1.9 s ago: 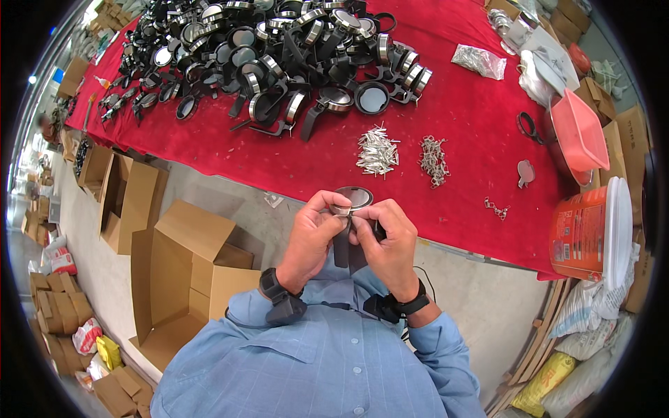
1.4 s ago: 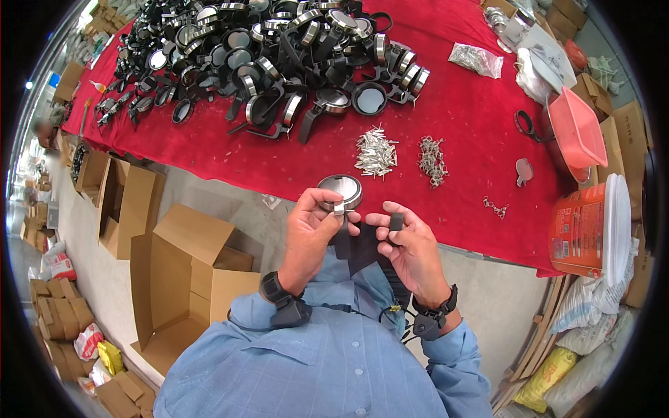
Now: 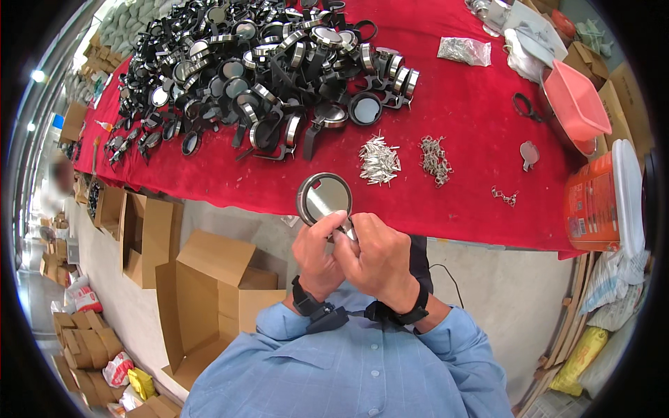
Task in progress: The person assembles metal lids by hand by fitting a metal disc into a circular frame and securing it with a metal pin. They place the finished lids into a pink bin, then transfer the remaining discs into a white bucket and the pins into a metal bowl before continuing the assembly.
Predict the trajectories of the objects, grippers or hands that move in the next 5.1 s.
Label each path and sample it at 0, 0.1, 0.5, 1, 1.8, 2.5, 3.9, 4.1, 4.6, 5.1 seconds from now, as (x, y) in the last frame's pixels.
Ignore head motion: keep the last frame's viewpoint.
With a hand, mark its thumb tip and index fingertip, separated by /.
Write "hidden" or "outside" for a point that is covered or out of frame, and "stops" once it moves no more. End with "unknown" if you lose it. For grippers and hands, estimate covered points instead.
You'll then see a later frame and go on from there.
assembled metal lid with black handle: (325, 200) (335, 193) (393, 118) (375, 41) stops
circular lid frame with black handle: (523, 106) (523, 106) (523, 106) (523, 106) (404, 235) (402, 210) (392, 202) (389, 205) (366, 156) (306, 163)
notched metal disc with tab: (529, 154) (529, 154) (529, 154) (529, 154) (529, 154) (526, 154) hidden hidden hidden (549, 146)
pink plastic bin: (577, 101) (577, 101) (577, 101) (577, 101) (577, 101) (577, 101) (520, 81) (508, 91) (490, 107) (408, 134)
left hand: (351, 232)/(337, 213) (361, 227)/(345, 201) (366, 221)/(347, 188) (367, 211)/(360, 191) (415, 249)/(405, 206) (402, 229)/(390, 222) (390, 219)/(381, 216) (390, 224)/(379, 216) (404, 188)/(380, 167) (335, 206)/(312, 173)
right hand: (344, 234)/(356, 233) (349, 226)/(360, 219) (403, 139)/(407, 155) (501, 102)/(500, 95) (442, 246)/(434, 237) (520, 156)/(535, 156) (554, 129)/(555, 121) (540, 136)/(541, 135) (527, 154)/(529, 150) (468, 200)/(478, 197)

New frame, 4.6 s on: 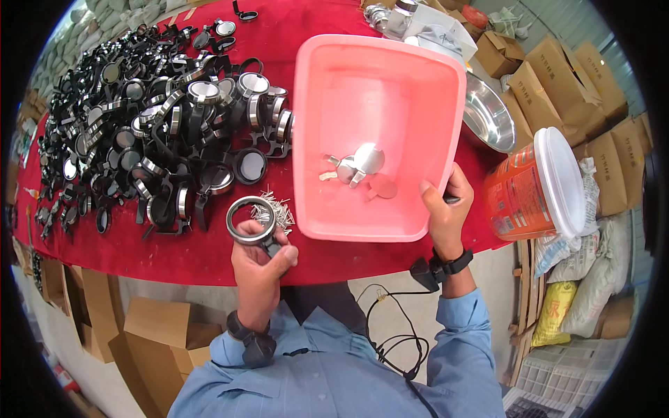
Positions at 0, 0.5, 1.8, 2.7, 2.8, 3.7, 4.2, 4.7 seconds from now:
circular lid frame with black handle: (251, 220) (193, 269) (194, 286) (193, 294) (195, 294) (192, 288) (205, 293) (196, 302)
notched metal disc with tab: hidden (449, 174) (412, 186) (321, 252) (305, 258) (246, 279) (262, 269) hidden
pink plastic bin: (376, 139) (286, 205) (275, 236) (280, 235) (283, 235) (287, 219) (308, 216) (265, 219)
left hand: (293, 249)/(265, 231) (226, 288)/(200, 255) (226, 297)/(204, 273) (241, 301)/(212, 283) (244, 301)/(213, 283) (246, 297)/(214, 281) (263, 310)/(227, 290) (232, 300)/(208, 282)
right hand: (427, 181)/(429, 174) (355, 259)/(368, 250) (408, 207)/(412, 205) (331, 262)/(340, 258) (318, 266)/(325, 266) (272, 285)/(287, 284) (291, 274)/(302, 262) (317, 279)/(318, 259)

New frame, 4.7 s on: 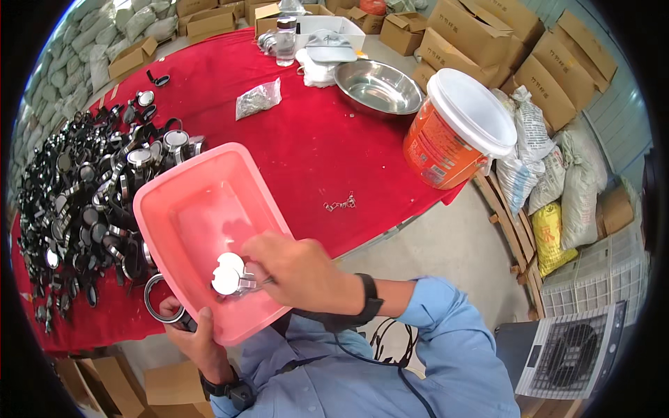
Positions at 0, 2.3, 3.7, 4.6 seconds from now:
circular lid frame with black handle: (164, 298) (240, 271) (239, 269) (211, 273)
pink plastic bin: (214, 238) (384, 73) stops
left hand: (204, 309)/(182, 300) (252, 285)/(247, 282) (257, 281)/(251, 276) (225, 280)/(225, 273)
right hand: (257, 267)/(250, 247) (470, 134)/(453, 126) (475, 87)/(480, 93) (265, 287)/(256, 281)

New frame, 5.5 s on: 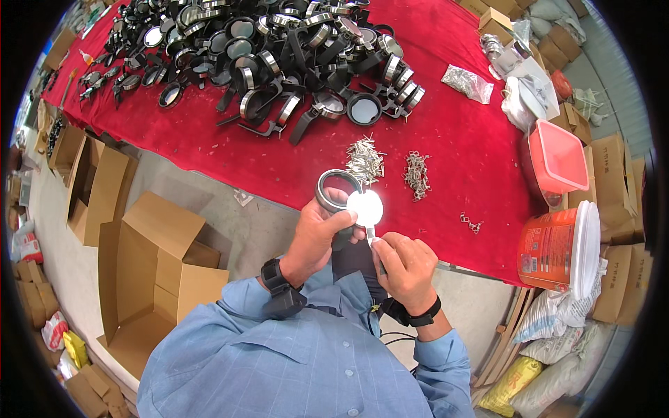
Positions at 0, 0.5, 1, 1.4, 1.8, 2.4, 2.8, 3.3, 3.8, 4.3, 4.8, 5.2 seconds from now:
circular lid frame with black handle: (339, 190) (341, 194) (361, 209) (362, 212) (350, 208) (376, 232) (366, 224) (356, 222) (364, 224) (365, 226) (367, 223) (352, 227)
notched metal disc with tab: (365, 208) (365, 211) (378, 200) (369, 211) (351, 208) (377, 230) (368, 221) (358, 219) (366, 222) (368, 223) (369, 220) hidden
small black block tool: hidden hidden (400, 252) (389, 258) (395, 257) (402, 238) (471, 220) (473, 222) (475, 223) (472, 227) (454, 233) (405, 245)
small wire spring: hidden hidden hidden hidden hidden hidden hidden hidden (456, 212) (459, 214) (432, 221) (370, 232)
left hand: (352, 214)/(349, 199) (352, 217)/(353, 203) (360, 236)/(373, 220) (362, 230)/(371, 219) (340, 212)/(354, 209) (358, 261)/(377, 231) (355, 253)/(363, 232) (344, 245)/(348, 225) (352, 247)/(354, 228) (352, 248)/(356, 230) (358, 238)/(362, 222) (354, 228)/(358, 219)
right hand: (379, 248)/(378, 240) (382, 249)/(381, 243) (386, 234)/(393, 230) (375, 242)/(380, 239) (371, 244)/(384, 231) (395, 226)/(381, 219) (467, 214)/(469, 205) (458, 220)/(462, 218) (463, 215)/(463, 213) (461, 218)/(464, 211) (434, 222)/(432, 219) (376, 236)/(380, 232)

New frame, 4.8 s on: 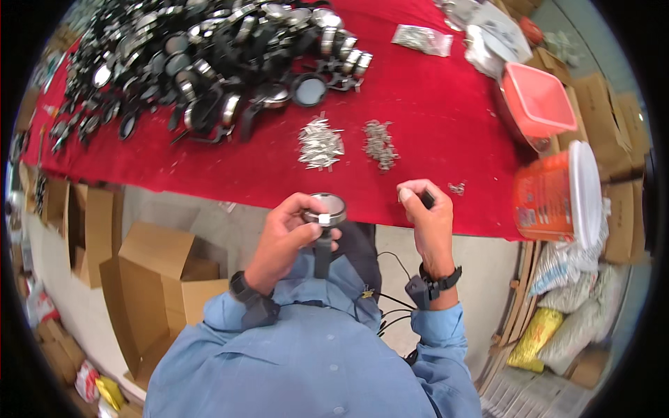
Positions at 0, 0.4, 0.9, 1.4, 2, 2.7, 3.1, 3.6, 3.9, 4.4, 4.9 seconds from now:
circular lid frame with black handle: (325, 209) (311, 216) (312, 215) (292, 211) (286, 211) (297, 205) (298, 208) (298, 200) (297, 197) (271, 184) (269, 185)
notched metal disc with tab: (326, 205) hidden hidden hidden hidden (300, 200) (304, 202) (299, 197) (299, 195) (271, 183) (268, 184)
small black block tool: (426, 200) (368, 224) (365, 220) (352, 171) (343, 178) (345, 218) (338, 225) (333, 233) (339, 216) (338, 204) (319, 214)
small wire spring: (399, 191) (327, 218) (326, 217) hidden hidden hidden hidden hidden hidden hidden hidden
small metal pin: hidden hidden hidden hidden (329, 175) (302, 212) (297, 215) (301, 218) hidden hidden hidden
left hand: (317, 226)/(320, 209) (312, 217)/(316, 206) (311, 215)/(316, 205) (285, 211)/(294, 202) (275, 210)/(284, 200) (285, 219)/(288, 203) (290, 221)/(292, 205) (295, 220)/(292, 205) (296, 218)/(295, 201) (280, 214)/(275, 199) (277, 218)/(273, 201)
right hand: (402, 191)/(399, 189) (335, 221)/(337, 216) (338, 216)/(338, 211) (341, 173)/(347, 171) (335, 181)/(343, 179) (316, 215)/(317, 209) (310, 219)/(310, 213) (312, 221)/(312, 215) (317, 219)/(318, 206) (330, 208)/(322, 196) (321, 219)/(311, 200)

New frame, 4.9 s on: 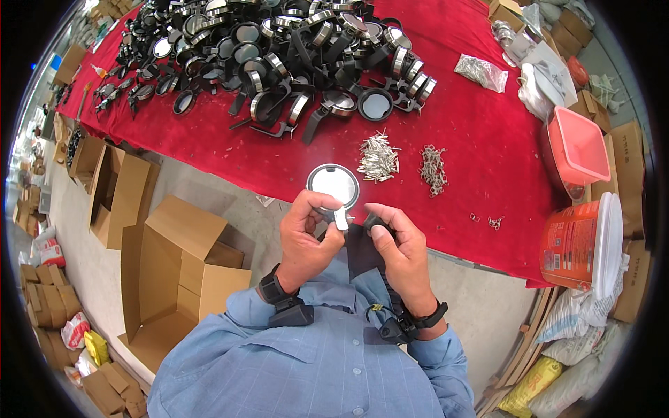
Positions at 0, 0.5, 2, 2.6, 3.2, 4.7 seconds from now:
circular lid frame with black handle: (332, 187) (338, 190) (322, 189) (338, 199) (333, 195) (379, 64)
notched metal disc with tab: (332, 186) (338, 189) (323, 188) (340, 198) (333, 193) (380, 63)
small black block tool: (375, 224) (377, 227) (351, 227) (368, 226) (372, 227) (424, 198)
left hand: (333, 220)/(334, 203) (342, 228)/(341, 208) (347, 227)/(317, 187) (342, 231)/(317, 168) (334, 206)/(317, 167) (337, 174)/(337, 172)
right hand: (376, 229)/(370, 209) (374, 231)/(373, 223) (335, 226)/(349, 223) (353, 229)/(353, 226) (347, 235)/(358, 215) (421, 195)/(420, 189)

